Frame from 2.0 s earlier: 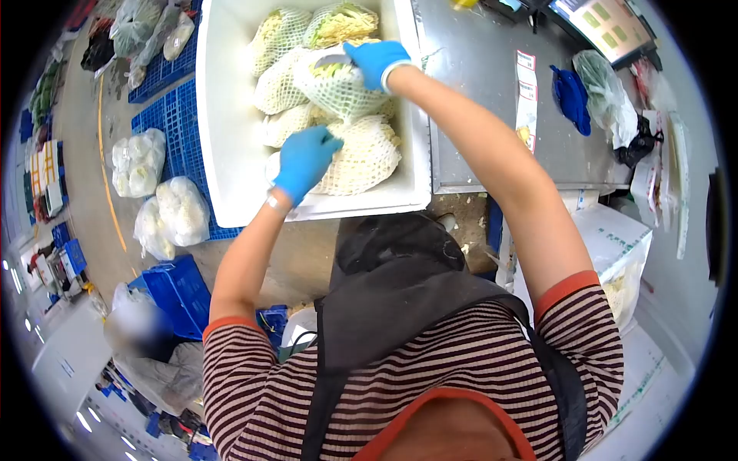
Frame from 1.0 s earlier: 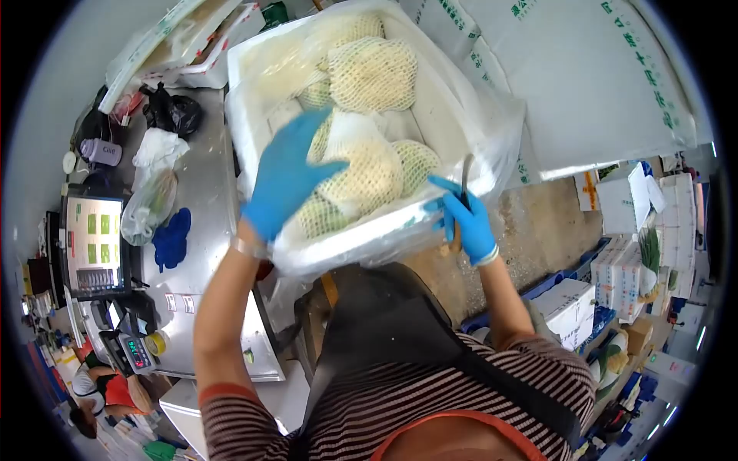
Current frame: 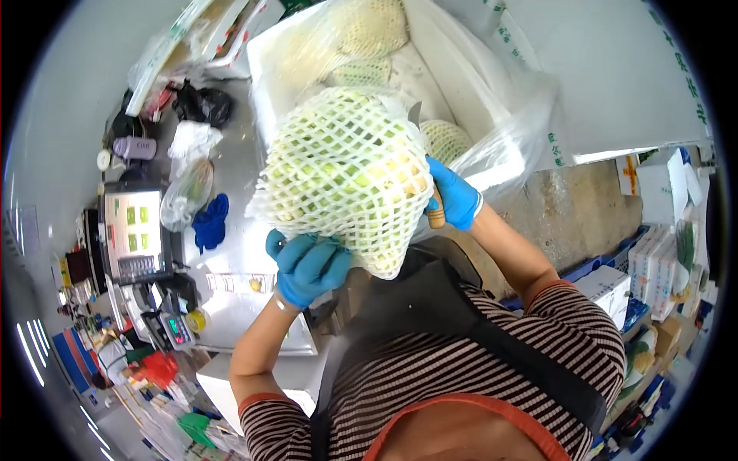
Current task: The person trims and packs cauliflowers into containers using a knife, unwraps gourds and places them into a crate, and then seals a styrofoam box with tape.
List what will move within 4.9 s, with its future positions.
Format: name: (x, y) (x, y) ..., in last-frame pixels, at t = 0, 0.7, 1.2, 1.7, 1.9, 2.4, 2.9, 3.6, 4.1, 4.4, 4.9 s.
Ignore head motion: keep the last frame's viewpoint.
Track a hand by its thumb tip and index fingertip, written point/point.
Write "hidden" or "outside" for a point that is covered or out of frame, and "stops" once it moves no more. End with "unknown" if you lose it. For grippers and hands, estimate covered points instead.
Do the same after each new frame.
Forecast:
curved knife with wooden handle: (431, 184) (299, 321) (323, 351) (364, 357) (326, 344) (335, 321) (315, 378) (299, 421) (312, 344) (402, 290) (483, 178)
cauliflower in foam net: (344, 179) (301, 362) (324, 355) (328, 358) (326, 364) (324, 369) (269, 427) (304, 420) hidden hidden hidden
left hand: (344, 249)/(346, 257) (264, 361)/(261, 331) (291, 346)/(290, 326) (291, 346)/(292, 330) (285, 353)/(289, 341) (280, 374)/(278, 360) (247, 451)/(240, 445) (309, 423)/(297, 424) (230, 398)/(219, 392) (326, 206)/(320, 177) (388, 171)/(377, 138)
right hand: (416, 158)/(397, 169) (305, 329)/(306, 319) (329, 353)/(335, 343) (364, 354)/(373, 342) (329, 343)/(333, 339) (327, 321)/(325, 325) (250, 422)/(259, 425) (287, 431)/(295, 425) (289, 338)/(288, 325) (392, 276)/(383, 259) (470, 173)/(448, 169)

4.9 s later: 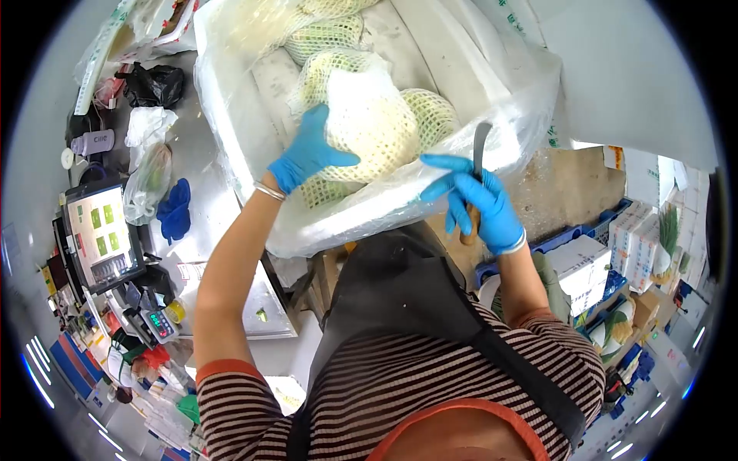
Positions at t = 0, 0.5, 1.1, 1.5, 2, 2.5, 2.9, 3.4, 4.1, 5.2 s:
curved knife with wooden handle: (476, 179) (388, 265) (308, 335) (275, 361) (305, 381) hidden hidden hidden hidden (464, 210)
cauliflower in foam net: (367, 129) (326, 174) (282, 360) (310, 374) (318, 379) (322, 371) (317, 355) (241, 430) (272, 406) hidden
cauliflower in foam net: (332, 73) (332, 73) (332, 73) (332, 73) (332, 73) (332, 73) hidden hidden hidden (347, 78)
left hand: (358, 155)/(345, 114) (312, 240)/(305, 248) (242, 378)/(219, 334) (271, 361)/(279, 349) (281, 369)/(286, 358) (281, 364)/(291, 354) (274, 366)/(273, 355) (269, 413)/(265, 413) (296, 404)/(287, 405) (349, 112)/(332, 83)
right hand: (461, 173)/(432, 163) (436, 134)/(372, 141) (284, 331)/(273, 321) (283, 371)/(288, 358) (309, 387)/(316, 375) (305, 353)/(327, 361) (313, 330)/(309, 317) (236, 434)/(232, 428) (284, 411)/(280, 410) (456, 191)/(435, 200)

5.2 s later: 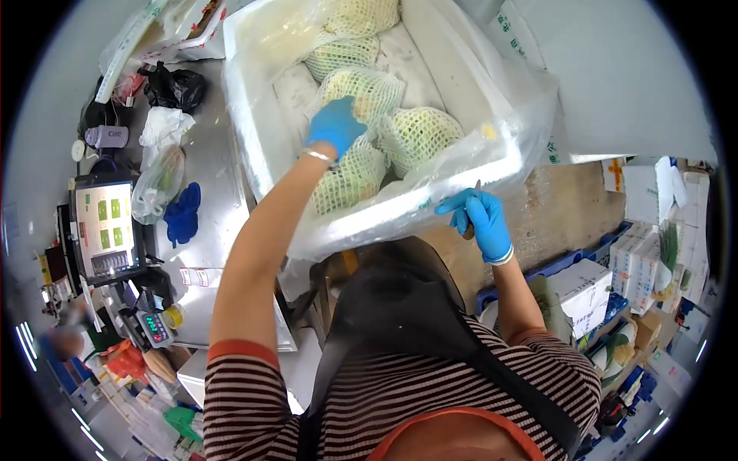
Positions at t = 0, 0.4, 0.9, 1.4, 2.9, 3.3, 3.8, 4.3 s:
curved knife with wooden handle: (473, 213) hidden hidden hidden (309, 302) (304, 292) hidden hidden
cauliflower in foam net: (250, 396) (250, 396) (250, 396) (250, 396) (250, 396) (250, 396) (248, 391) (230, 367)
cauliflower in foam net: (362, 96) (367, 91) (355, 243) (275, 369) (298, 364) (264, 367) (197, 415) (250, 409)
left hand: (364, 126)/(350, 98) (372, 110)/(346, 85) (327, 290)/(389, 249) (245, 375)/(247, 348) (272, 343)/(275, 330) (244, 363)/(238, 349) (222, 422)/(217, 421) (258, 409)/(245, 410)
right hand: (465, 195)/(445, 204) (463, 183)/(447, 193) (475, 160)/(419, 158) (296, 318)/(292, 322) (316, 303)/(332, 311) (292, 298)/(290, 289) (193, 403)/(190, 391) (236, 402)/(230, 403)

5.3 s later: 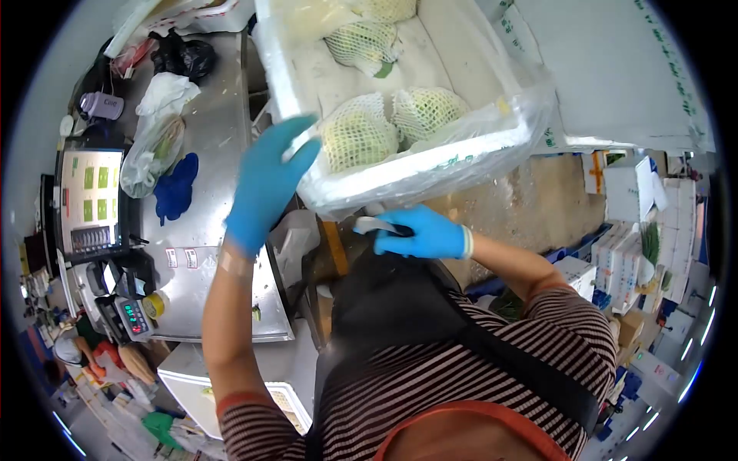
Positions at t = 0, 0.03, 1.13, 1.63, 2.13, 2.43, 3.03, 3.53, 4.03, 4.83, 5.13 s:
curved knife with wooden handle: (383, 227) (396, 225) (503, 119) (333, 296) (304, 343) (328, 344) (318, 349) (371, 245) hidden hidden hidden
cauliflower in foam net: hidden hidden hidden hidden hidden hidden hidden hidden (209, 446) (215, 405) (211, 405)
cauliflower in foam net: (357, 136) (357, 136) (357, 61) (288, 324) (321, 354) (326, 356) (324, 348) (316, 343) (262, 365) (189, 396) (193, 386)
left hand: (314, 149)/(307, 123) (338, 123)/(329, 102) (284, 54)/(277, 13) (237, 314)/(243, 294) (287, 333)/(287, 309) (294, 343)/(288, 320) (295, 323)/(291, 303) (277, 328)/(280, 311) (228, 417)/(200, 390) (219, 392)/(211, 397) (220, 393)/(207, 398)
right hand: (379, 250)/(368, 228) (394, 245)/(383, 225) (488, 107)/(467, 86) (309, 296)/(304, 294) (314, 345)/(320, 330) (338, 347)/(346, 337) (327, 346)/(337, 335) (361, 240)/(366, 255) (265, 320)/(259, 321) (206, 407)/(203, 411) (200, 397)/(198, 397)

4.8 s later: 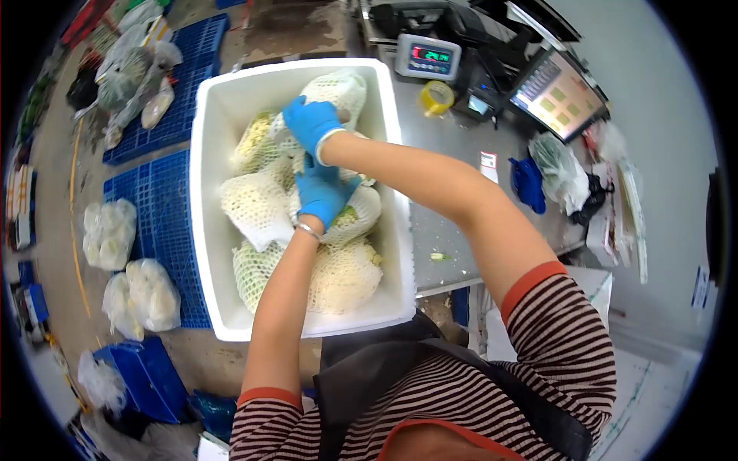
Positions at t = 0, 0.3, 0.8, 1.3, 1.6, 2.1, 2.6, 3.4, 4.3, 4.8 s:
curved knife with wooden handle: hidden hidden (533, 216) (549, 404) (542, 414) (544, 409) (542, 399) (537, 368) (525, 358) (520, 354)
cauliflower in foam net: (543, 366) (543, 366) (543, 366) (543, 366) (540, 374) (525, 371) (578, 349) (493, 359) (469, 359) (468, 350)
left hand: (355, 177)/(337, 150) (354, 180)/(339, 143) (460, 172)/(451, 142) (596, 367)/(598, 363) (554, 370)/(556, 365) (536, 376)/(542, 367) (594, 345)/(590, 342) (540, 344)/(523, 335) (510, 337)/(487, 336) (512, 329)/(483, 317)
right hand: (303, 122)/(288, 107) (309, 111)/(304, 104) (528, 226)/(535, 193) (546, 406)/(552, 406) (544, 406)/(552, 407) (541, 406)/(552, 406) (545, 406)/(553, 406) (542, 374)/(541, 368) (526, 376)/(516, 390) (527, 339)/(511, 337)

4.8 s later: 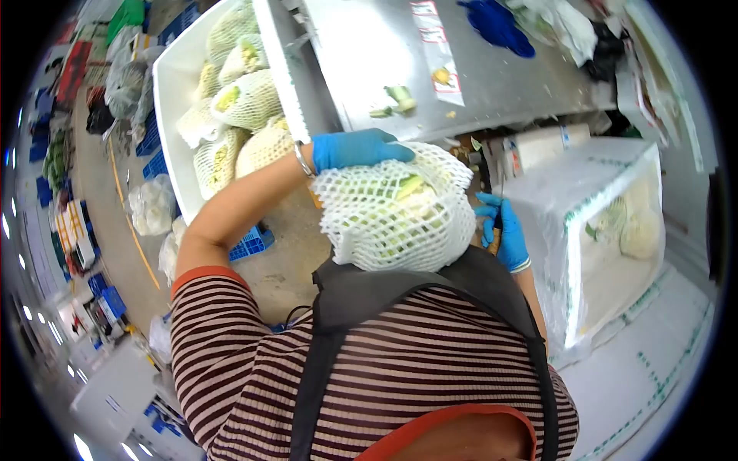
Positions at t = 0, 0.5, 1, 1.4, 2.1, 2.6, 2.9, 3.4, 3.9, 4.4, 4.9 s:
curved knife with wooden handle: (498, 225) (357, 151) (241, 107) (187, 92) (432, 241) (577, 347) (577, 347) (582, 342) (584, 315) hidden hidden
cauliflower in foam net: (202, 121) (202, 121) (206, 131) (211, 124) hidden hidden hidden hidden hidden hidden (213, 85)
cauliflower in foam net: (395, 207) (248, 165) (154, 78) (184, 88) hidden hidden hidden hidden hidden hidden hidden
cauliflower in foam net: (640, 234) (640, 234) (640, 234) (640, 234) (640, 234) (640, 234) (640, 239) (642, 264) (619, 274) (511, 195) (386, 210)
left hand: (416, 158)/(399, 156) (234, 119)/(245, 110) (200, 121)/(190, 112) (202, 124)/(193, 116) (590, 139)/(604, 133) (645, 241)/(655, 220) (648, 245)/(653, 231) (637, 265)/(650, 254) (611, 280)/(623, 274) (527, 228)/(593, 201) (430, 157)/(435, 158)
right hand: (504, 200)/(481, 198) (280, 165)/(283, 138) (167, 62)/(173, 51) (193, 86)/(187, 74) (589, 253)/(599, 243) (581, 334)/(584, 325) (583, 332)/(587, 322) (587, 333)/(588, 321) (604, 313)/(596, 294) (554, 228)/(549, 205) (497, 233)/(485, 231)

